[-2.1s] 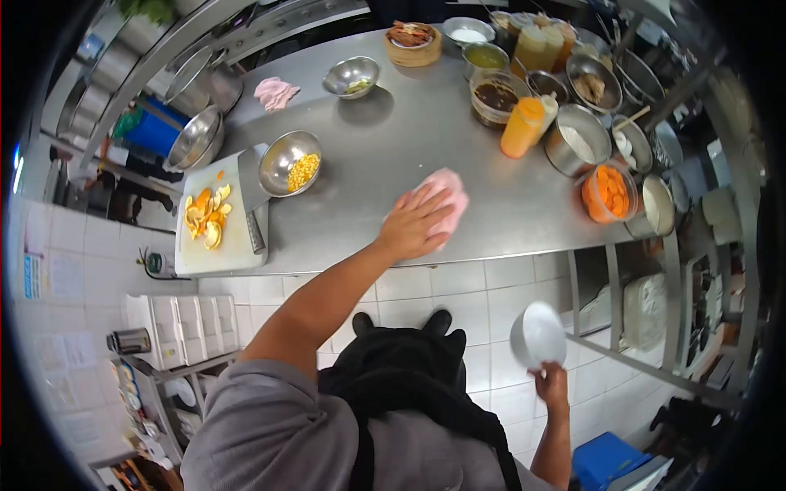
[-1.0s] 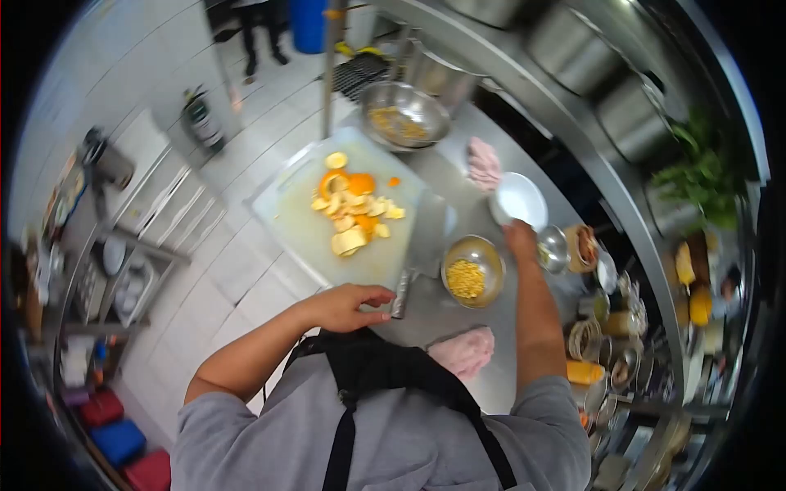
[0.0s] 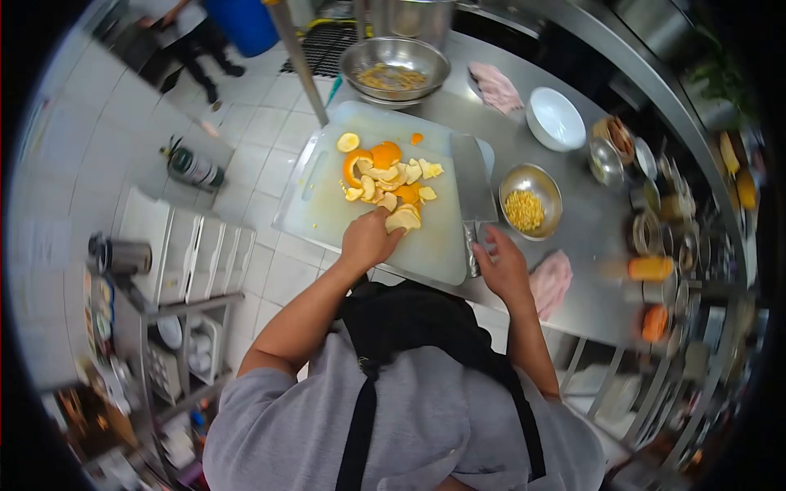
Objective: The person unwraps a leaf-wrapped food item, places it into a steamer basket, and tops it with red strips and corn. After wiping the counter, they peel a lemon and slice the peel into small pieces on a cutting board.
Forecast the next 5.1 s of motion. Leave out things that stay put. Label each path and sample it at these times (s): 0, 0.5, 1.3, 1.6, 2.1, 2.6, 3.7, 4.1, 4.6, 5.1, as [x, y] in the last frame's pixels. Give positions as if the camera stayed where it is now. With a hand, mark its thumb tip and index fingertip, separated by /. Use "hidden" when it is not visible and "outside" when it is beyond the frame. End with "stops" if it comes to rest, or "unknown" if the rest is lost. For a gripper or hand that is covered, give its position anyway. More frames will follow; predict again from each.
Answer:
broad piece of citrus peel: [403, 220] [412, 230] [421, 229] stops
left hand: [402, 233]/[385, 222] [407, 224]/[404, 214] [414, 231]/[415, 213] [423, 250]/[424, 224] [417, 247]/[434, 221] [419, 254]/[433, 231] [419, 246]/[428, 223] [418, 246]/[427, 223] [417, 243]/[427, 220] [424, 243]/[429, 222]
right hand: [477, 248]/[490, 228] [470, 242]/[485, 231] [479, 254]/[490, 245] [474, 248]/[487, 235] [467, 255]/[480, 240] [466, 253]/[478, 237] [472, 250]/[483, 236] [472, 248]/[484, 237] [474, 248]/[485, 238] [479, 247]/[490, 238]

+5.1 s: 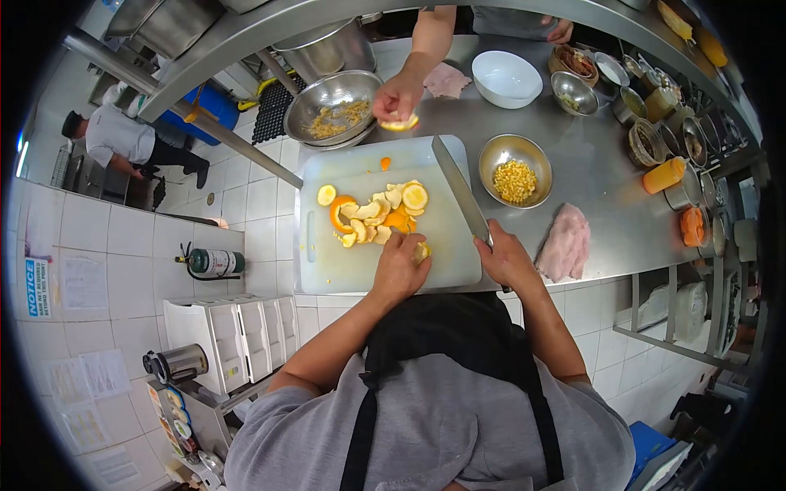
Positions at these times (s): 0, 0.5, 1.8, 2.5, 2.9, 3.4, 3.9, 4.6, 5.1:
steel cleaver: [461, 190] [462, 189] [462, 193] [464, 240] [470, 297] [482, 319] [477, 323] [468, 314] [464, 303]
broad piece of citrus peel: [421, 252] [433, 246] [424, 251] [384, 250] [423, 267] [436, 267] [435, 264] hidden hidden
left hand: [427, 258]/[423, 238] [436, 255]/[429, 228] [414, 245]/[407, 239] [371, 252]/[373, 241] [411, 263]/[416, 256] [436, 272]/[433, 249] [436, 269]/[433, 241] unknown
right hand: [478, 241]/[487, 227] [479, 240]/[489, 227] [486, 248]/[489, 234] [495, 296]/[496, 289] [485, 346]/[484, 342] [490, 357]/[491, 361] [480, 356]/[480, 360] [472, 351]/[472, 351] [470, 341]/[470, 341]

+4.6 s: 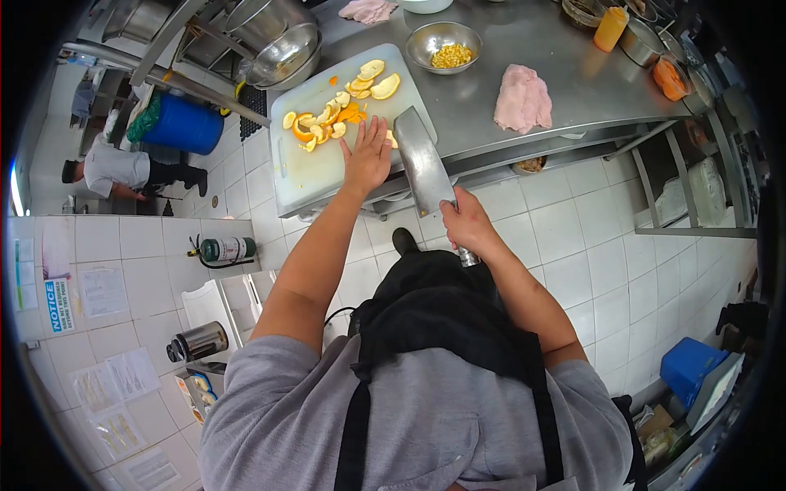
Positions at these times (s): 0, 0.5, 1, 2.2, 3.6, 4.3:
steel cleaver: [424, 163] [418, 156] [415, 149] [411, 154] [396, 142] [391, 147]
broad piece of citrus peel: hidden hidden [387, 138] [381, 141] [370, 140] [368, 143]
right hand: [442, 203]/[445, 208] [437, 194]/[441, 199] [431, 188]/[434, 192] [425, 191]/[427, 192] [413, 177]/[415, 179] [404, 181]/[407, 183]

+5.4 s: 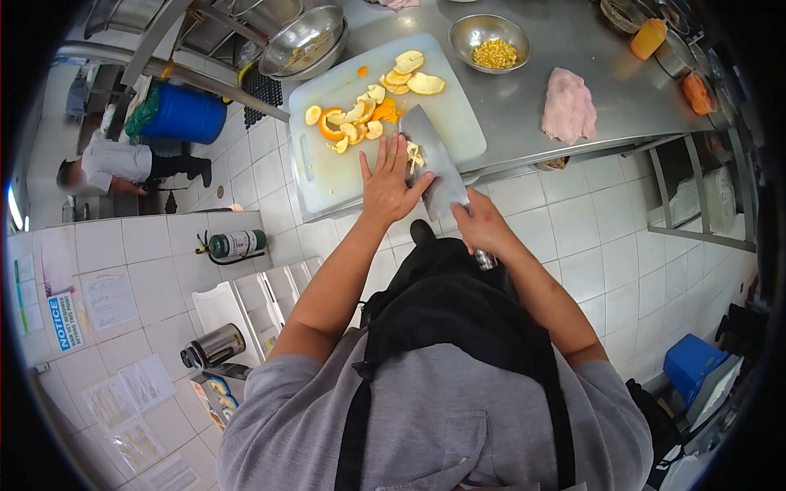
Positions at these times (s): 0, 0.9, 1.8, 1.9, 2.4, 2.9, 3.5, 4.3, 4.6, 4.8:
steel cleaver: [435, 162] [418, 161] [408, 150] [405, 149] [386, 156] [389, 157] [465, 131] [470, 133] [472, 138] [477, 143]
broad piece of citrus peel: hidden hidden hidden hidden [407, 145] [407, 145] [407, 145] [417, 117] [409, 86] [410, 98]
pale strip of citrus pith: [414, 156] [414, 156] [414, 156] [414, 156] [400, 159] [374, 162] hidden hidden hidden hidden
left hand: [430, 177]/[398, 136] [410, 185]/[387, 153] [415, 186]/[387, 155] [414, 184]/[386, 155] [393, 171]/[378, 156] [350, 165]/[347, 161] [259, 141]/[248, 140] [412, 125]/[410, 112] [399, 85]/[401, 75] [404, 97]/[406, 90]
right hand: [452, 203]/[451, 202] [446, 197]/[455, 194] [430, 189]/[438, 188] [428, 189]/[439, 191] [429, 202]/[434, 192] [429, 205]/[437, 197] [482, 186]/[491, 187] [493, 183]/[505, 184] [503, 185]/[515, 184] [508, 191]/[518, 187]

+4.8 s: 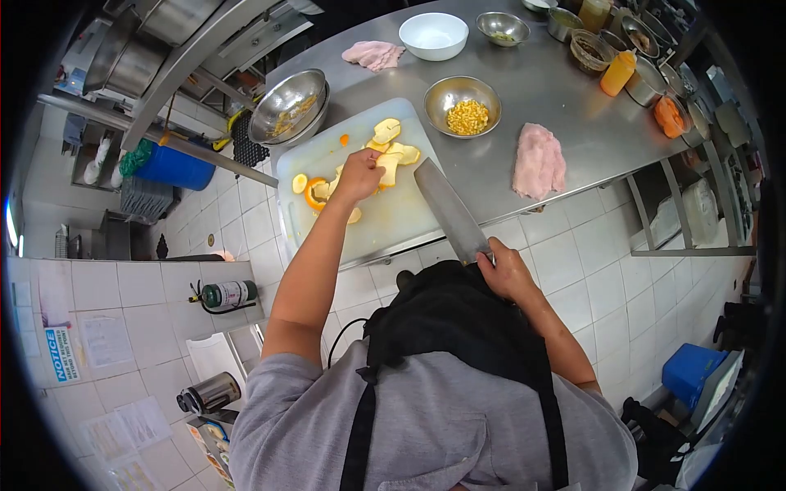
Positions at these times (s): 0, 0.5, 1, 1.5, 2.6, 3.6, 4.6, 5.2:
steel cleaver: [450, 212] [467, 220] [454, 226] [452, 220] [453, 224] [451, 226] [448, 223] [442, 219]
broad piece of citrus peel: [388, 168] [420, 197] [417, 200] [416, 201] [416, 201] [411, 205] stops
left hand: [382, 169]/[384, 160] [417, 195]/[412, 183] [416, 207]/[412, 187] [413, 208]/[410, 188] [411, 210]/[413, 186] [415, 213]/[409, 191] [419, 221]/[409, 192] [421, 223]/[409, 191]
right hand: [479, 255]/[489, 250] [488, 265]/[495, 266] [476, 271]/[486, 272] [469, 259]/[474, 262] [466, 264]/[466, 266] [466, 267]/[469, 270] [461, 263]/[463, 266] [457, 257]/[458, 258]

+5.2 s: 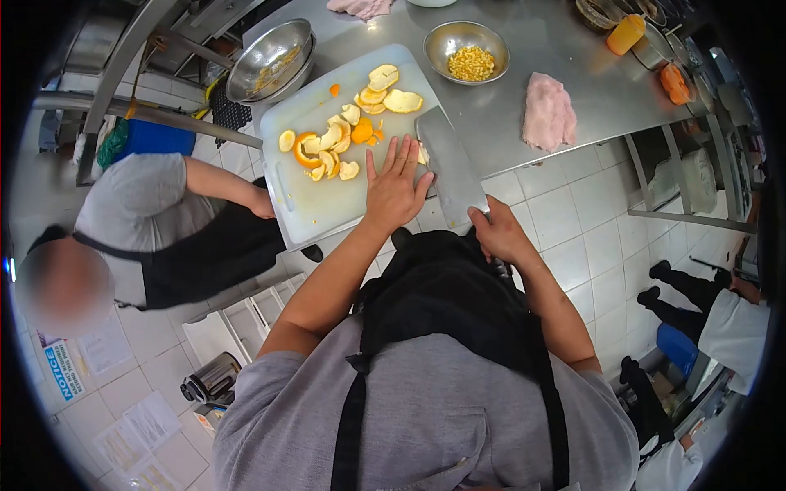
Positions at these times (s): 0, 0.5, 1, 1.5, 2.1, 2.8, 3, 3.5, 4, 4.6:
steel cleaver: [452, 171] [449, 170] [450, 177] [449, 178] [438, 174] [427, 168] [422, 169] [420, 172] [485, 166] [481, 177]
broad piece of citrus peel: [421, 155] hidden hidden hidden hidden hidden hidden [389, 160] stops
small pale sliver of citrus pith: hidden [421, 157] [421, 157] [421, 157] [421, 157] [407, 157] [400, 153] [362, 168] hidden hidden
left hand: [429, 175]/[413, 141] [428, 176]/[412, 141] [427, 177]/[412, 141] [430, 182]/[417, 146] [416, 181]/[399, 150] [410, 167]/[401, 155] [404, 162]/[397, 156] [367, 166]/[362, 165] [387, 140]/[391, 132] [228, 160]/[225, 158]
right hand: [471, 212]/[471, 213] [470, 210]/[469, 212] [470, 216]/[469, 217] [468, 216]/[466, 215] [459, 212]/[458, 214] [452, 209]/[459, 209] [453, 210]/[463, 206] [454, 212]/[462, 205] [504, 216]/[514, 222] [502, 225]/[511, 229]

